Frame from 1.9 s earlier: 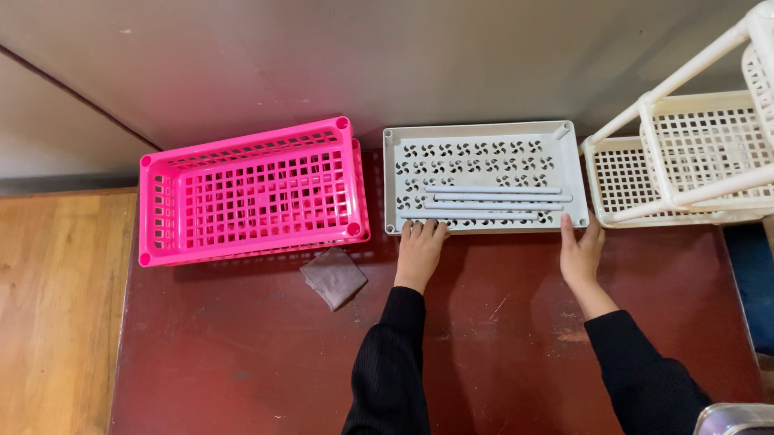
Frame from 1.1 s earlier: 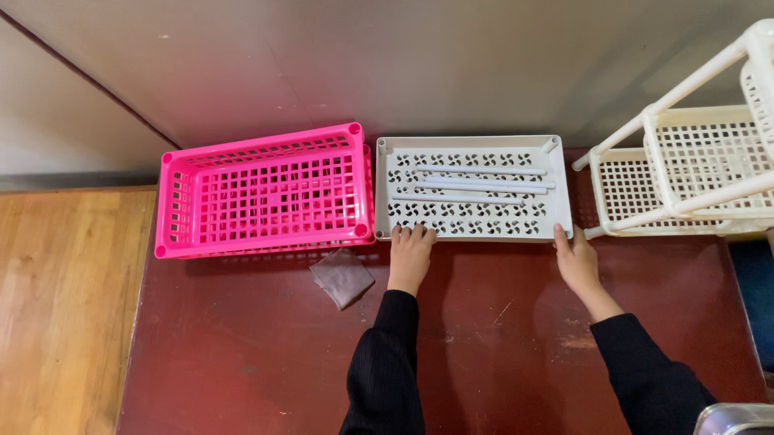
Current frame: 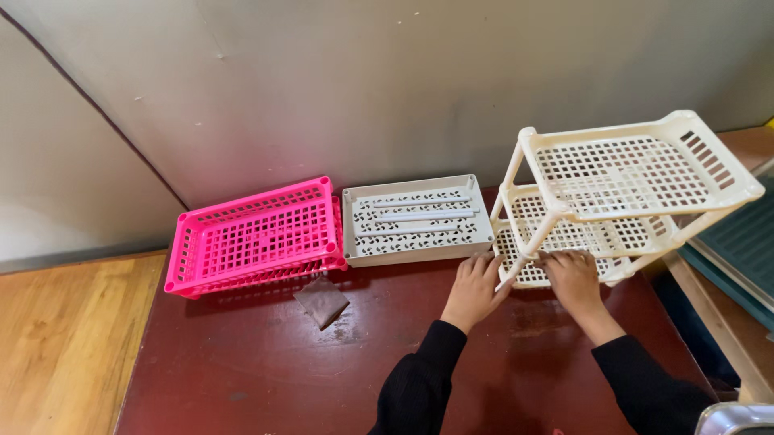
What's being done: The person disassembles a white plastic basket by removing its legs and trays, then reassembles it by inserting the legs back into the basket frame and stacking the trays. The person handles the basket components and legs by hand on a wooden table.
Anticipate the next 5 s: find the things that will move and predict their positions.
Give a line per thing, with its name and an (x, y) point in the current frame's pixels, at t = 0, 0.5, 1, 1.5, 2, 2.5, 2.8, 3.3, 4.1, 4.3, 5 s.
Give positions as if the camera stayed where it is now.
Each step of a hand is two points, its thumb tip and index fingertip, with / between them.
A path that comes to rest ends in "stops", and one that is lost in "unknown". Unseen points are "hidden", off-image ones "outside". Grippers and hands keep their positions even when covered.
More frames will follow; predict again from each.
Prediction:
white tiered basket rack: (580, 230) (582, 268) (578, 280) (563, 281) (557, 280) (549, 284) (544, 283) (550, 284) (559, 282) (562, 277) (560, 286)
white lattice tray: (635, 169) (616, 220) (617, 221) (612, 219) (606, 220) (600, 222) (595, 223) (589, 226) (605, 229) (602, 224) (598, 227)
left hand: (511, 281)/(499, 255) (532, 270)/(525, 259) (513, 267)/(517, 264) (524, 279)/(525, 287) (513, 269)/(512, 269) (526, 290)/(529, 283) (517, 284)/(520, 284) (506, 274)/(504, 281) (654, 264)/(664, 239) (645, 261)/(649, 237) (634, 269)/(652, 247)
right hand: (543, 267)/(544, 261) (533, 324)/(531, 308) (586, 265)/(570, 240) (591, 262)/(573, 240) (581, 264)/(565, 240) (585, 262)/(560, 242) (580, 274)/(564, 245) (668, 274)/(664, 266) (682, 274)/(671, 262) (678, 272)/(671, 269) (670, 278)/(665, 275)

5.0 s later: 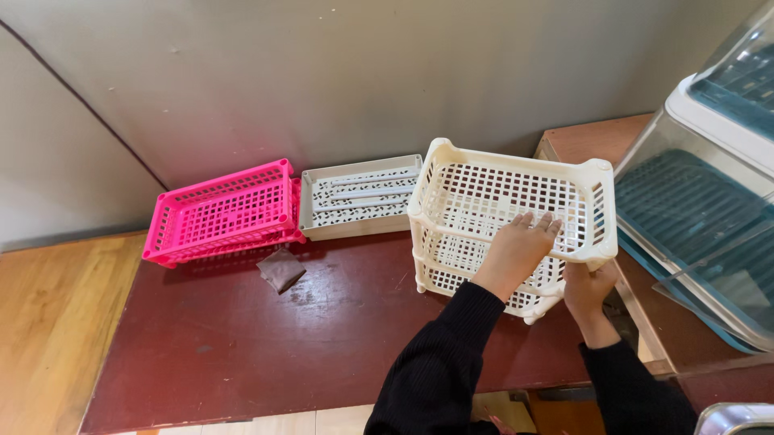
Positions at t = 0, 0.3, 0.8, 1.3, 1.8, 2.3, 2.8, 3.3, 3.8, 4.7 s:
white tiered basket rack: (484, 260) (484, 261) (486, 264) (472, 274) (466, 280) (467, 291) (497, 274) (513, 253) (510, 259) (502, 258)
white lattice tray: (512, 203) (510, 203) (505, 203) (494, 210) (482, 209) (487, 227) (524, 229) (532, 201) (526, 193) (516, 186)
white plastic tube leg: hidden hidden hidden hidden hidden hidden hidden hidden (575, 272) (554, 271)
left hand: (538, 239)/(554, 218) (539, 236)/(553, 216) (527, 236)/(549, 219) (507, 243)/(531, 229) (485, 242)/(508, 227) (477, 268)/(510, 236) (569, 297)/(582, 257) (572, 273)/(574, 259) (546, 252)/(564, 240) (526, 250)/(545, 235)
right hand: (574, 248)/(571, 245) (569, 247)/(567, 248) (560, 258)/(557, 261) (534, 281)/(534, 289) (591, 284)/(559, 261) (558, 253)/(554, 235) (597, 281)/(584, 259) (585, 254)/(587, 246) (555, 259)/(550, 261) (537, 257)/(533, 261)

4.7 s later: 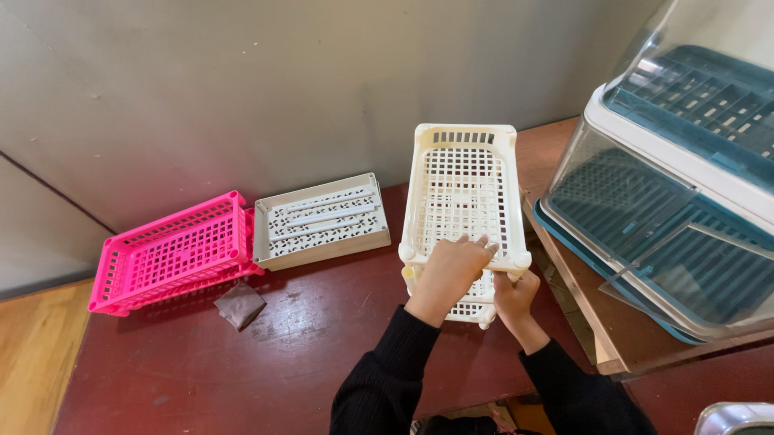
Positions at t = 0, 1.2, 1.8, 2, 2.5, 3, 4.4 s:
white tiered basket rack: (460, 268) (432, 275) (418, 269) (419, 270) (426, 294) (423, 292) (400, 309)
white lattice tray: (463, 197) (435, 203) (404, 209) (410, 213) (424, 240) (426, 237) (400, 223)
white plastic tube leg: (514, 277) (470, 295) (385, 310) (385, 312) (364, 324) (359, 317) (308, 236)
left hand: (478, 260)/(495, 243) (440, 278)/(455, 265) (345, 243)/(352, 251) (381, 240)/(391, 234) (495, 261)/(493, 222) (496, 259)/(497, 229) (409, 268)/(425, 248)
right hand: (496, 264)/(493, 268) (519, 243)/(501, 254) (486, 225)/(494, 187) (490, 219)/(490, 200) (510, 255)/(506, 243) (509, 257)/(504, 245) (490, 241)/(486, 218)

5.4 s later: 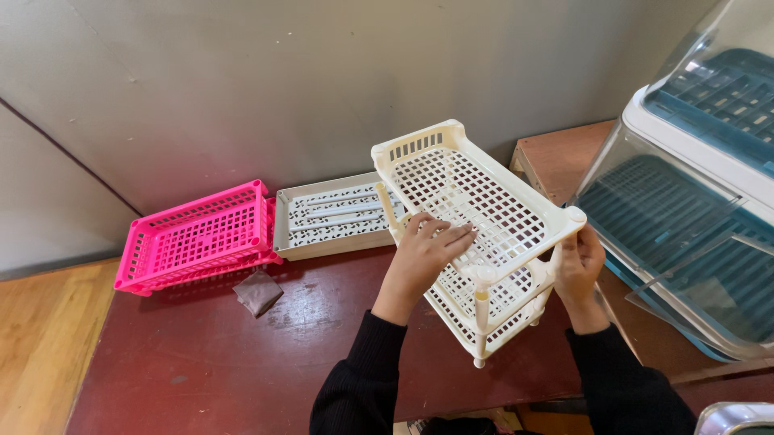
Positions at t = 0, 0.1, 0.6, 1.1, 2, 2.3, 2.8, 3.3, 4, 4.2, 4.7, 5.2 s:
white tiered basket rack: (478, 284) (477, 283) (479, 286) (475, 284) (478, 263) (484, 264) (504, 288) (495, 305) (488, 312) stops
white lattice tray: (472, 203) (468, 200) (481, 197) (442, 167) (316, 218) (314, 231) (342, 212) (403, 193) (452, 192) (450, 202) stops
white plastic tube leg: (387, 208) (384, 211) (388, 212) (379, 234) (405, 237) (413, 243) (433, 298) (435, 243) (432, 261) (431, 265) (429, 268) (426, 269)
left hand: (455, 247)/(472, 232) (456, 248)/(472, 233) (467, 247)/(483, 230) (444, 226)/(460, 206) (353, 251)/(360, 232) (344, 260)/(353, 241) (363, 247)/(375, 229) (423, 226)/(436, 211) (470, 228)/(493, 218) (475, 233)/(494, 223) (476, 235)/(489, 228) (469, 239)/(488, 227)
right hand: (571, 232)/(569, 216) (570, 227)/(571, 213) (577, 222)/(574, 214) (558, 217)/(563, 208) (567, 216)/(620, 182) (454, 311)/(460, 253) (510, 339)/(471, 317) (492, 313)/(491, 290) (490, 262)/(495, 258) stops

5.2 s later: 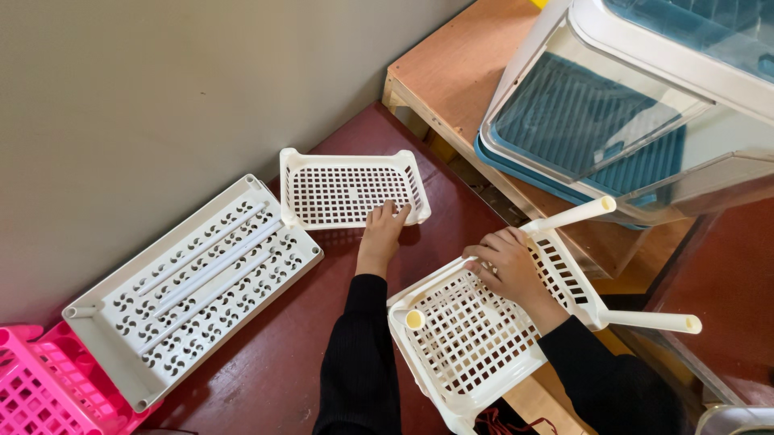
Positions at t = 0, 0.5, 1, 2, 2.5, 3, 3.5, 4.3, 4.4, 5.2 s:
white tiered basket rack: (490, 324) (491, 325) (490, 321) (488, 320) (489, 322) (490, 311) (492, 300) stops
white lattice tray: (352, 190) (356, 190) (359, 175) (353, 180) (340, 176) stops
white plastic tube leg: (412, 320) (412, 317) (417, 322) (417, 329) (419, 338) (412, 300) (400, 282) (390, 276) (389, 280) (387, 273)
left hand: (391, 228)/(408, 206) (339, 223)/(345, 211) (366, 206)/(370, 192) (362, 224)/(372, 204) (357, 221)/(361, 200) (367, 271)/(385, 242) (422, 272)/(406, 300) (404, 255)/(401, 282) (392, 256)/(399, 284) (388, 247)/(396, 284)
right hand: (464, 264)/(468, 256) (466, 264)/(469, 255) (467, 264)/(471, 256) (465, 263)/(468, 255) (466, 266)/(469, 257) (464, 254)/(467, 248) (459, 251)/(460, 243) (456, 251)/(459, 241) stops

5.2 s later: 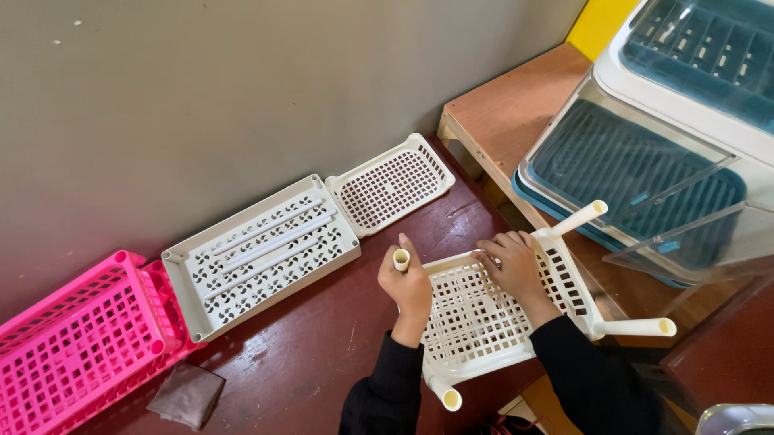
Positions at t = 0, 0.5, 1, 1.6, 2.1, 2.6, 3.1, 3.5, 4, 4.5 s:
white plastic tube leg: (402, 260) (403, 251) (400, 248) (381, 264) (383, 226) (465, 292) (471, 366) stops
left hand: (406, 239)/(408, 271) (427, 244)/(410, 267) (414, 236)/(405, 263) (383, 240)/(395, 266) (406, 227)/(385, 227) (469, 302)/(461, 260) (418, 273)/(425, 255) (452, 274)/(432, 269) (472, 277)/(451, 248) (488, 286)/(457, 256)
right hand: (471, 255)/(479, 246) (470, 253)/(478, 246) (468, 252)/(477, 244) (470, 252)/(477, 245) (470, 252)/(478, 245) (475, 252)/(478, 243) (520, 231)/(557, 229) (540, 218)/(560, 209) (566, 200)/(556, 218) (568, 200)/(566, 208)

